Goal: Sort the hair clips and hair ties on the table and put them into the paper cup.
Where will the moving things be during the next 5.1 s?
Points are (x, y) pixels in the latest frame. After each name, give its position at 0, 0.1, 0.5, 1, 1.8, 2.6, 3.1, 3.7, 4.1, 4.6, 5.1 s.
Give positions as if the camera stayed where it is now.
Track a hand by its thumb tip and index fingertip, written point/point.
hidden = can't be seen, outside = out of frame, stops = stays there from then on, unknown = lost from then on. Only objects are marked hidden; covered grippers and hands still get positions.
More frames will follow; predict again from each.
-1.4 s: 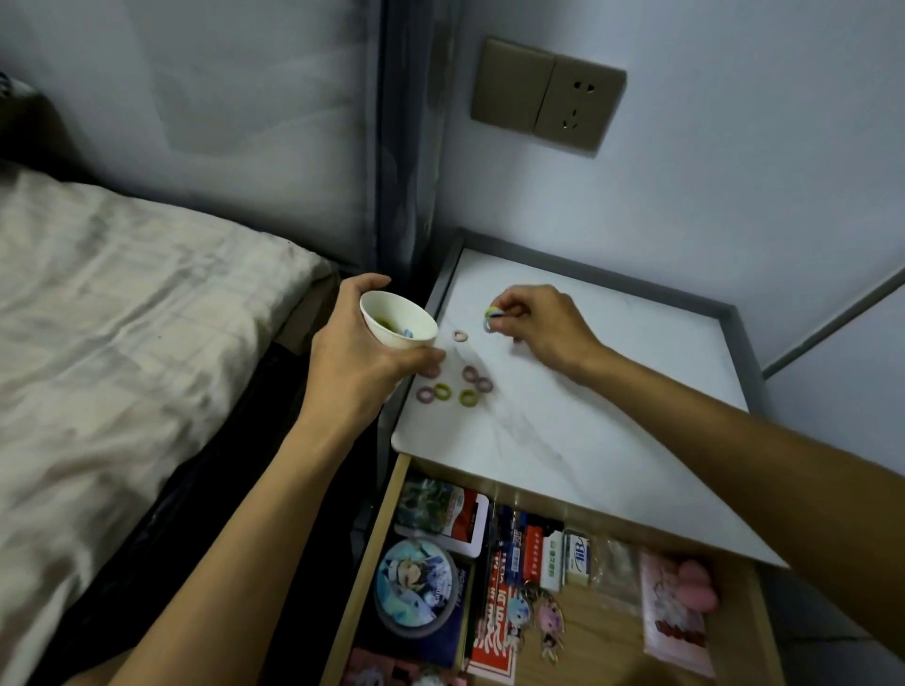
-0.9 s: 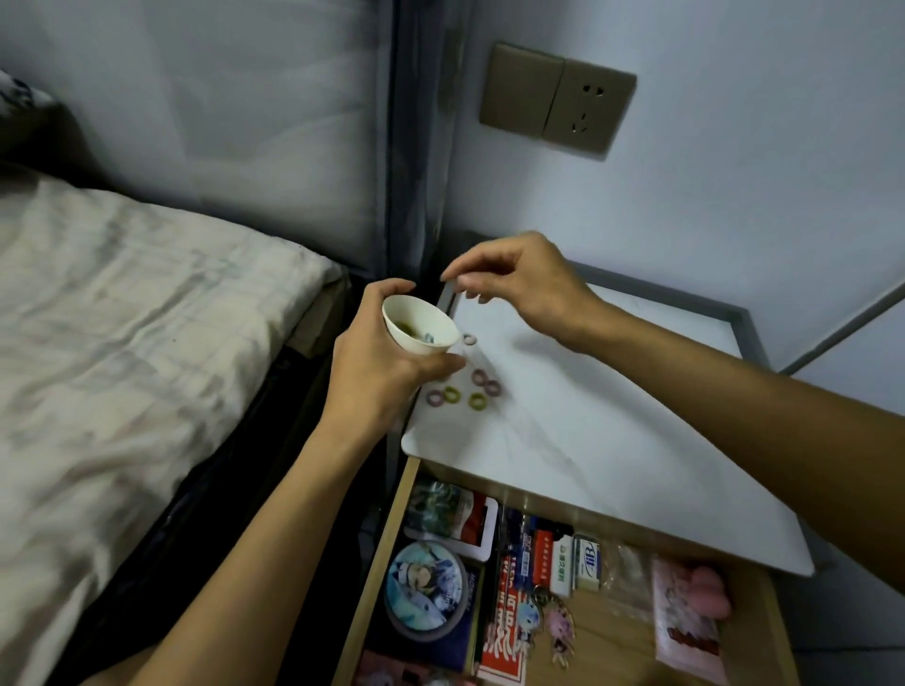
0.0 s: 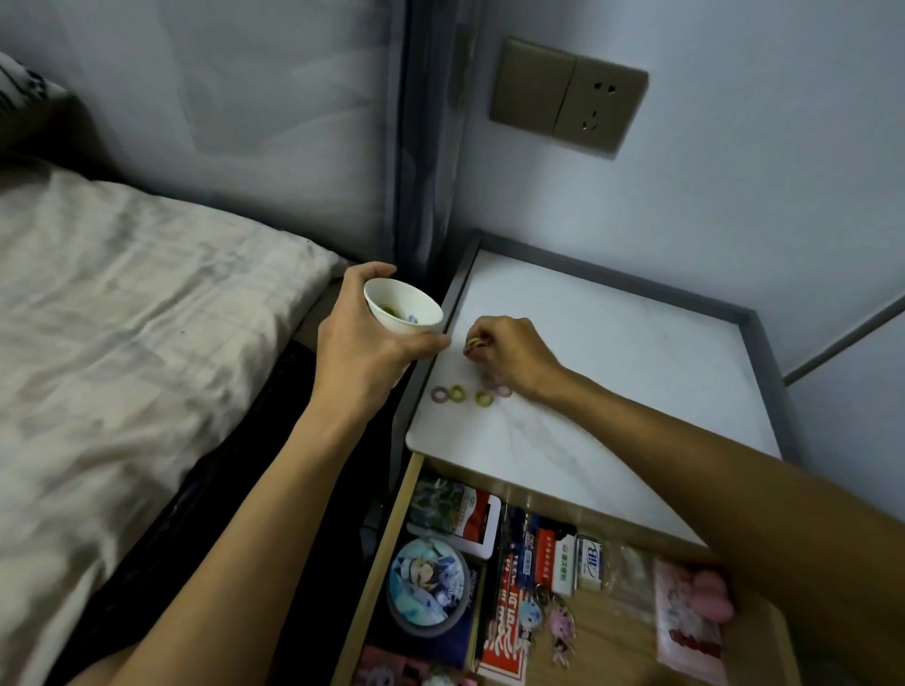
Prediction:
white paper cup for colored hair ties: (403, 310) (409, 314) (443, 334) (427, 321) (455, 340) (386, 299) (486, 358) (646, 466) outside outside outside
small peach hair tie: (475, 342) (488, 315) hidden hidden hidden hidden hidden hidden hidden hidden hidden
yellow-green hair tie: (484, 397) (484, 397) (484, 397) (487, 360) (493, 290) hidden hidden hidden hidden hidden hidden
pink hair tie: (503, 390) (503, 390) (503, 390) (495, 366) (476, 313) hidden hidden hidden hidden hidden hidden
pink hair tie: (440, 395) (440, 395) (440, 395) (440, 395) (440, 395) (439, 393) (545, 388) hidden hidden hidden hidden
left hand: (449, 338)/(395, 270) (455, 345)/(402, 274) (482, 370)/(443, 297) (471, 352)/(417, 284) (489, 375)/(451, 301) (439, 317)/(370, 260) (522, 390)/(469, 308) (644, 515)/(624, 412) outside/(649, 546) (556, 649)/(557, 661) outside/(577, 672)
right hand: (477, 350)/(470, 353) (483, 324)/(482, 321) (447, 332)/(429, 298) (479, 406)/(476, 388) (478, 313)/(462, 296) (434, 399)/(436, 394) (545, 387)/(535, 386) (646, 416)/(646, 400) (677, 589)/(705, 643) (628, 643)/(607, 634) outside/(605, 651)

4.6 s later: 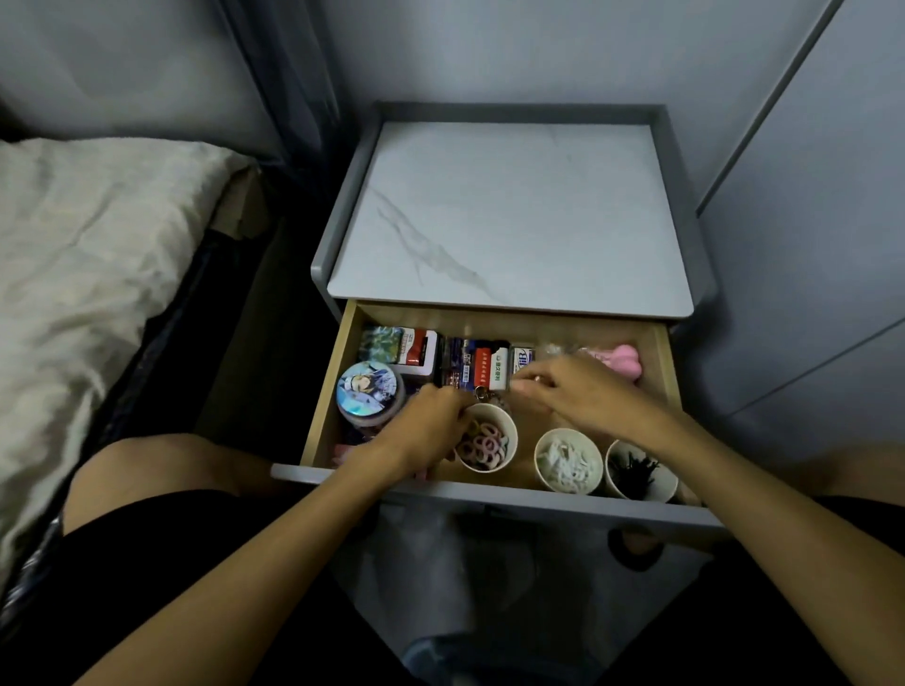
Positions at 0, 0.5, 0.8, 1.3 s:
white paper cup for colored hair ties: (484, 438) (503, 459) stops
wooden drawer with gray front: (498, 417) (498, 417) (495, 410) (500, 365)
left hand: (470, 410)/(476, 421) (494, 434)/(499, 430) (473, 401)/(480, 385) (437, 342)/(446, 334)
right hand: (507, 383)/(502, 388) (513, 426)/(503, 400) (500, 509)/(472, 425) (501, 398)/(477, 354)

